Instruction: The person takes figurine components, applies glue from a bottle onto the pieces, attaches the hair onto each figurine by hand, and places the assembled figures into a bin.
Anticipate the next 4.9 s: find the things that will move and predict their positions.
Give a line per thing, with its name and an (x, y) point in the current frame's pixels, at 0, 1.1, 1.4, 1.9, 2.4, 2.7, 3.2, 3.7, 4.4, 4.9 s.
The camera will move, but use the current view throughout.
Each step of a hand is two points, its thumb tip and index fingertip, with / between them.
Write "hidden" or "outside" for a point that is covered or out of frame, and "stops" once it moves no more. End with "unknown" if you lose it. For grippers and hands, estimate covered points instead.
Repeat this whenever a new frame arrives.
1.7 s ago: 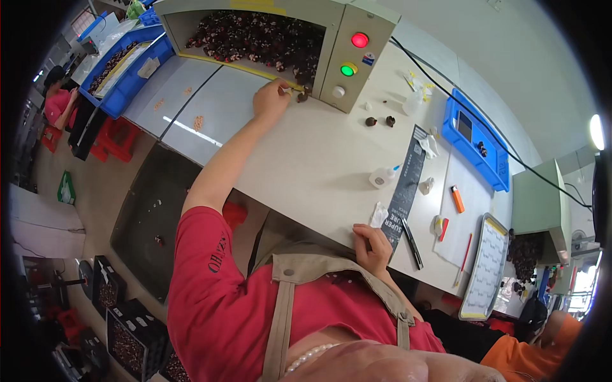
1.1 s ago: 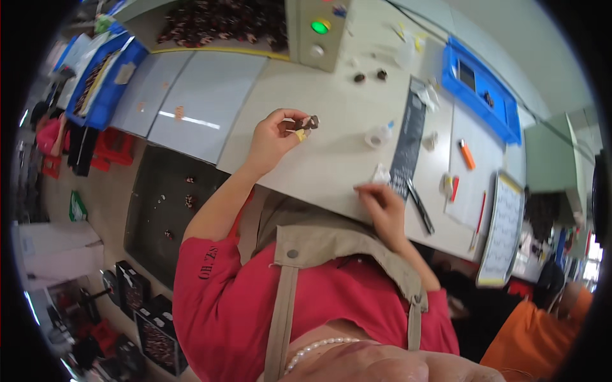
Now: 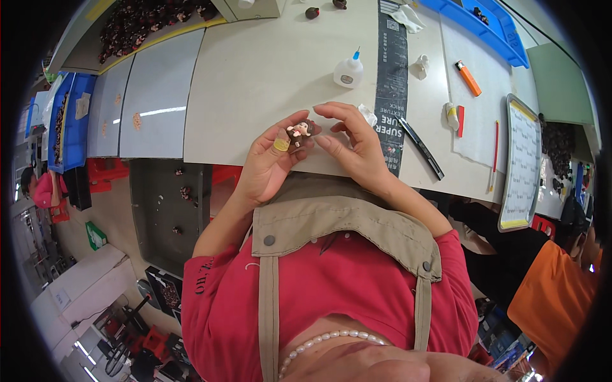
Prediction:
white glue bottle with blue nozzle: (348, 73) (348, 73) (348, 73) (355, 78) (363, 144) (365, 150) (365, 148) (364, 149) (368, 149) (362, 146)
left hand: (284, 135)/(303, 113) (305, 143)/(305, 116) (298, 143)/(298, 108) (292, 154)/(293, 114) (296, 154)/(298, 116) (301, 161)/(300, 121) (304, 162)/(301, 121) (304, 163)/(301, 121) (308, 162)/(303, 122) (303, 164)/(302, 122)
right hand: (322, 139)/(320, 111) (327, 137)/(321, 119) (364, 95)/(381, 69) (338, 86)/(348, 74) (358, 154)/(365, 133) (361, 157)/(367, 140) (359, 153)/(367, 139) (359, 153)/(367, 139) (360, 154)/(371, 138) (357, 156)/(366, 132)

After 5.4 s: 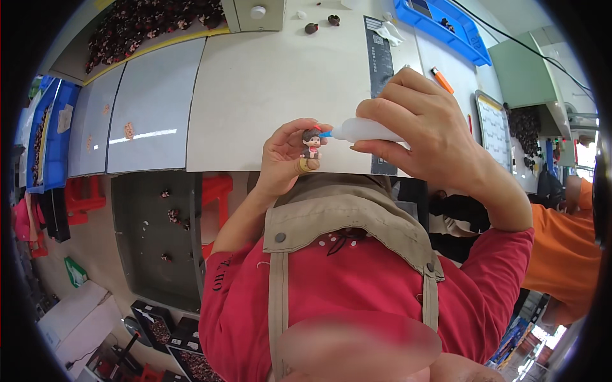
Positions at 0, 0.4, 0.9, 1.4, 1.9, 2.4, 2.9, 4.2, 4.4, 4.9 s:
small brown-haired doll figurine: (312, 144) (311, 142) (300, 125) (301, 111) (335, 143) (344, 149) (348, 155) (354, 159) (351, 154) (352, 154)
white glue bottle with blue nozzle: (369, 132) (371, 135) (402, 116) (350, 87) stops
left hand: (319, 165)/(311, 119) (319, 165)/(312, 119) (312, 149)/(297, 108) (315, 136)/(302, 85) (326, 155)/(345, 124) (328, 153)/(350, 132) (332, 157)/(353, 139) (340, 159)/(357, 146) (336, 150)/(356, 140) (336, 148)/(357, 141)
right hand: (370, 148)/(369, 115) (372, 153)/(371, 120) (396, 130)/(404, 97) (343, 96)/(349, 83) (382, 121)/(377, 107) (363, 141)/(359, 136) (369, 148)/(366, 144) (373, 153)/(367, 148) stops

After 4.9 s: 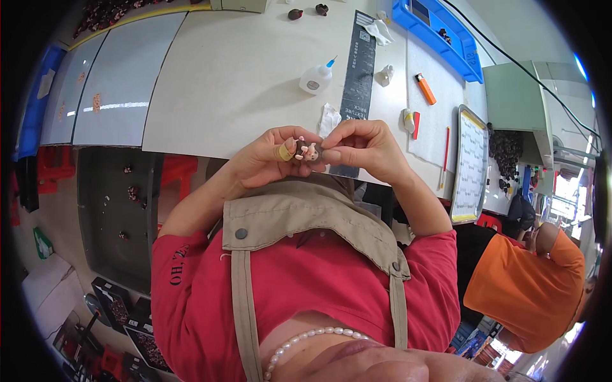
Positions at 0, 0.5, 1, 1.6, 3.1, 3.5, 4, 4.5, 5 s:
small brown-haired doll figurine: (308, 151) (309, 148) (308, 152) (302, 153) (291, 136) (288, 133) (293, 134) (293, 136) (292, 144)
left hand: (290, 143)/(317, 137) (290, 142)/(316, 136) (290, 141)/(314, 140) (282, 145)/(308, 141) (276, 134)/(297, 121) (278, 133)/(289, 113) (294, 152)/(291, 115) (285, 138)/(285, 104) (286, 137)/(298, 125)
right hand: (331, 154)/(327, 146) (330, 152)/(328, 144) (329, 155)/(332, 140) (324, 158)/(323, 151) (314, 130)/(314, 128) (309, 121)/(303, 118) (310, 127)/(303, 119) (304, 147)/(303, 126) (295, 159)/(303, 131)

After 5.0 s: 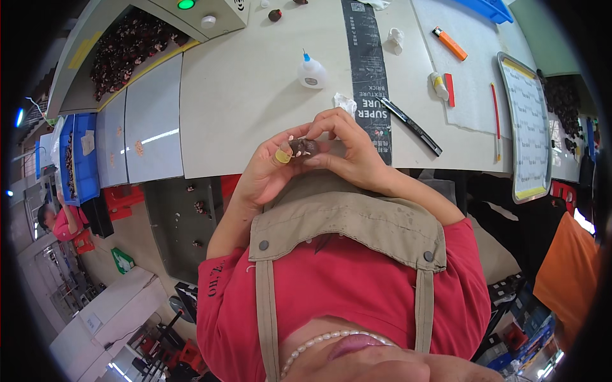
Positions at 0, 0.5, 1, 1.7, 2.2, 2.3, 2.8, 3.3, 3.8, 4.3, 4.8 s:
small brown-haired doll figurine: (303, 148) (306, 152) (288, 140) (279, 137) (272, 135) (271, 135) (270, 136) (271, 136) (273, 135) (272, 135) (256, 142)
white glue bottle with blue nozzle: (312, 74) (312, 74) (312, 74) (314, 73) (348, 142) (348, 145) (342, 149) (341, 149) (342, 150) (319, 149) (280, 162)
left hand: (287, 146)/(311, 125) (292, 146)/(311, 128) (274, 146)/(301, 126) (266, 148)/(289, 119) (275, 152)/(280, 115) (274, 151)/(279, 116) (275, 153)/(275, 116) (278, 154)/(272, 115) (282, 154)/(272, 114) (276, 151)/(271, 112) (258, 160)/(260, 117)
right hand: (312, 161)/(310, 133) (313, 165)/(308, 141) (323, 113)/(328, 84) (306, 87)/(313, 62) (344, 155)/(347, 132) (343, 157)/(348, 132) (335, 161)/(344, 139) (333, 161)/(342, 139) (333, 161)/(342, 137) (321, 156)/(328, 135) (295, 168)/(288, 144)

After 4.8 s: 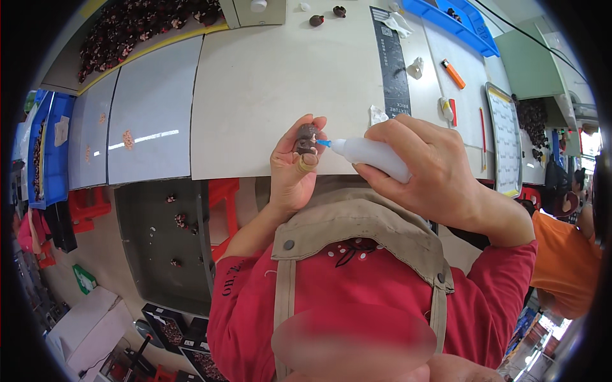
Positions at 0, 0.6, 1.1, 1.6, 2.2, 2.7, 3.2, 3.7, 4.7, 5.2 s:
small brown-haired doll figurine: (306, 139) (311, 139) (303, 117) (327, 122) (346, 138) (354, 155) (358, 158) (362, 159) (365, 163) (365, 164)
white glue bottle with blue nozzle: (374, 157) (379, 157) (400, 133) (361, 78) (354, 78) stops
left hand: (314, 159)/(307, 115) (315, 159)/(313, 114) (325, 138)/(287, 94) (342, 145)/(315, 107) (346, 158)/(345, 117) (355, 177)/(360, 133) (351, 176)/(363, 137) (354, 168)/(368, 142) (359, 172)/(371, 148) (359, 174)/(369, 148)
right hand: (374, 165)/(381, 140) (382, 164)/(388, 143) (395, 140)/(401, 121) (356, 87)/(361, 70) (376, 121)/(377, 107) (372, 147)/(367, 132) (377, 160)/(369, 148) (378, 163)/(372, 149) (381, 167)/(377, 155) (380, 169)/(378, 157)

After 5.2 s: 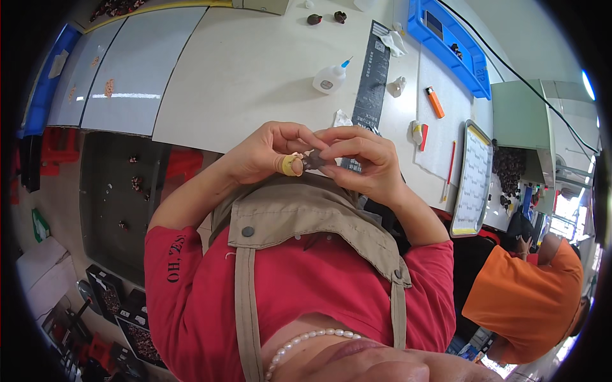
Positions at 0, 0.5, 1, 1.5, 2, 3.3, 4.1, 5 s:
small brown-haired doll figurine: (313, 159) (315, 158) (312, 159) (308, 159) (314, 155) (312, 147) (316, 147) (311, 136)
left hand: (303, 167)/(322, 146) (305, 165)/(325, 145) (303, 166)/(322, 144) (302, 168)/(318, 146) (311, 167)/(323, 142) (313, 159)/(312, 135) (321, 158)/(316, 135) (312, 145)/(312, 119)
right hand: (328, 169)/(327, 156) (331, 169)/(328, 153) (329, 167)/(327, 152) (324, 168)/(324, 155) (329, 164)/(330, 153) (328, 152)/(320, 127) (333, 154)/(326, 129) (324, 143)/(321, 120)

